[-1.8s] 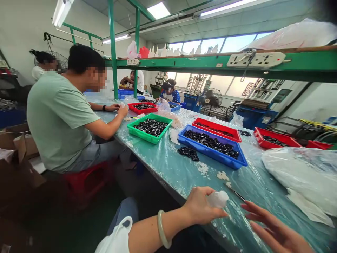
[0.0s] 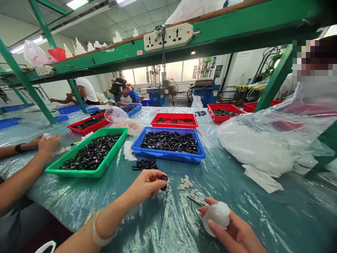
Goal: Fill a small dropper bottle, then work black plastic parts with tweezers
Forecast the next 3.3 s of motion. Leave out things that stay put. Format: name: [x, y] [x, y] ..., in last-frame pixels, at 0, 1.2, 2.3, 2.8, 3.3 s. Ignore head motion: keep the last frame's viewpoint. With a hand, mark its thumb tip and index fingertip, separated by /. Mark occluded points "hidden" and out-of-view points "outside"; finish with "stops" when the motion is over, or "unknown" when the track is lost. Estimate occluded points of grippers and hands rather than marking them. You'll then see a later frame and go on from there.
small translucent dropper bottle: [216, 217] [204, 209] [226, 189] stops
metal tweezers: [198, 202] [198, 202] [198, 202] [211, 211] [212, 205]
black plastic part: [164, 183] [186, 210] [188, 220] [189, 216] [191, 216]
left hand: [166, 181]/[167, 180] [186, 198]/[193, 207] [193, 227]/[196, 221] [195, 229]/[197, 223] [191, 213]/[195, 217]
right hand: [210, 215]/[202, 200] [198, 205]/[193, 194] [237, 190]/[248, 180] [221, 216]/[217, 219] [219, 211]/[221, 221]

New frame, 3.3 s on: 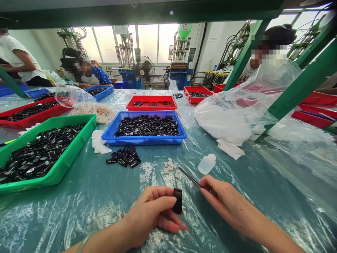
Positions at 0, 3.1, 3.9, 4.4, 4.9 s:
metal tweezers: [196, 183] [236, 219] [249, 199] [228, 184] [208, 187]
black plastic part: [178, 201] [185, 219] [176, 211] [182, 215] [186, 222]
small white insert: hidden [190, 207] [191, 199] hidden hidden
left hand: [179, 199]/[182, 200] [190, 222]/[192, 225] [182, 217]/[187, 213] [186, 207]/[191, 218] [187, 208]/[193, 225]
right hand: [202, 186]/[204, 195] [214, 213]/[214, 214] [216, 198]/[219, 194] [207, 188]/[203, 187] [195, 192]/[196, 192]

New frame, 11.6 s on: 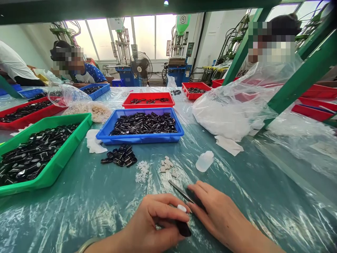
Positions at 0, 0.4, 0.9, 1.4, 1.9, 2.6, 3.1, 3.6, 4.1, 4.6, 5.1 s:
small translucent dropper bottle: [204, 162] [204, 162] [204, 162] [204, 162] [204, 162] [204, 162] [196, 191] [198, 202] [199, 203] [200, 205] [202, 203]
black plastic part: [184, 227] [183, 224] [182, 222] [182, 217] [181, 216] [180, 210] [183, 218] [186, 224] stops
small white insert: [182, 208] [182, 207] [184, 211] [188, 215] [184, 212] hidden hidden hidden hidden hidden hidden
left hand: [182, 235]/[195, 226] [188, 230]/[195, 219] [194, 237]/[199, 222] [194, 232]/[199, 217] [193, 228]/[196, 229] [189, 220]/[188, 215] [191, 234]/[192, 229] [192, 239]/[196, 238] [191, 240]/[195, 241] [193, 241]/[196, 239] [192, 240]/[195, 238]
right hand: [192, 199]/[186, 194] [192, 215]/[175, 208] [193, 212]/[183, 212] [198, 214]/[188, 219] [193, 217]/[183, 216] [201, 163]/[216, 148] [204, 183]/[190, 178] [204, 193]/[189, 192] [205, 199]/[190, 194] [208, 205]/[192, 197] [210, 204]/[194, 198]

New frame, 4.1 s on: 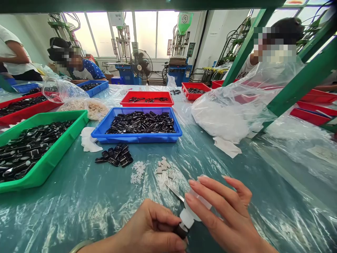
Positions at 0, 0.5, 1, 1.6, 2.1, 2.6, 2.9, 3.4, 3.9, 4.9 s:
small translucent dropper bottle: [195, 207] [196, 210] [199, 208] [199, 206] [198, 207] [196, 208] [194, 196] [203, 161] stops
black plastic part: [181, 231] [181, 230] [180, 228] [180, 229] [182, 231] [182, 232] [178, 220] [152, 176] [152, 175] [169, 209]
left hand: [186, 247]/[190, 248] [188, 248]/[191, 245] [187, 246]/[189, 244] [189, 244]/[189, 246] [190, 248]/[191, 249] [190, 249]/[191, 251] [188, 237]/[187, 237] [161, 183]/[161, 182] [157, 181]/[160, 179] [172, 219]/[177, 209]
right hand: [201, 204]/[186, 198] [205, 210]/[188, 201] [207, 210]/[190, 203] [206, 214]/[188, 205] [209, 222]/[186, 204] [202, 204]/[188, 201] [205, 186]/[189, 181] [196, 163]/[198, 156] [196, 178]/[193, 171] [177, 174]/[175, 181]

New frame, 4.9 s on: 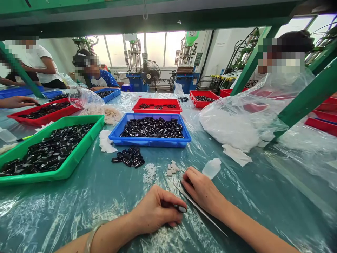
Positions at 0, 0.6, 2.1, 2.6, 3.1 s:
small translucent dropper bottle: [212, 169] [212, 169] [210, 208] hidden hidden
black plastic part: [180, 209] [181, 212] [193, 230] stops
left hand: [184, 218]/[188, 210] [188, 222]/[191, 213] [200, 241]/[204, 249] [199, 237]/[202, 251] [202, 238]/[204, 247]
right hand: [186, 178]/[185, 184] [190, 182]/[185, 183] [211, 210]/[195, 203] unknown

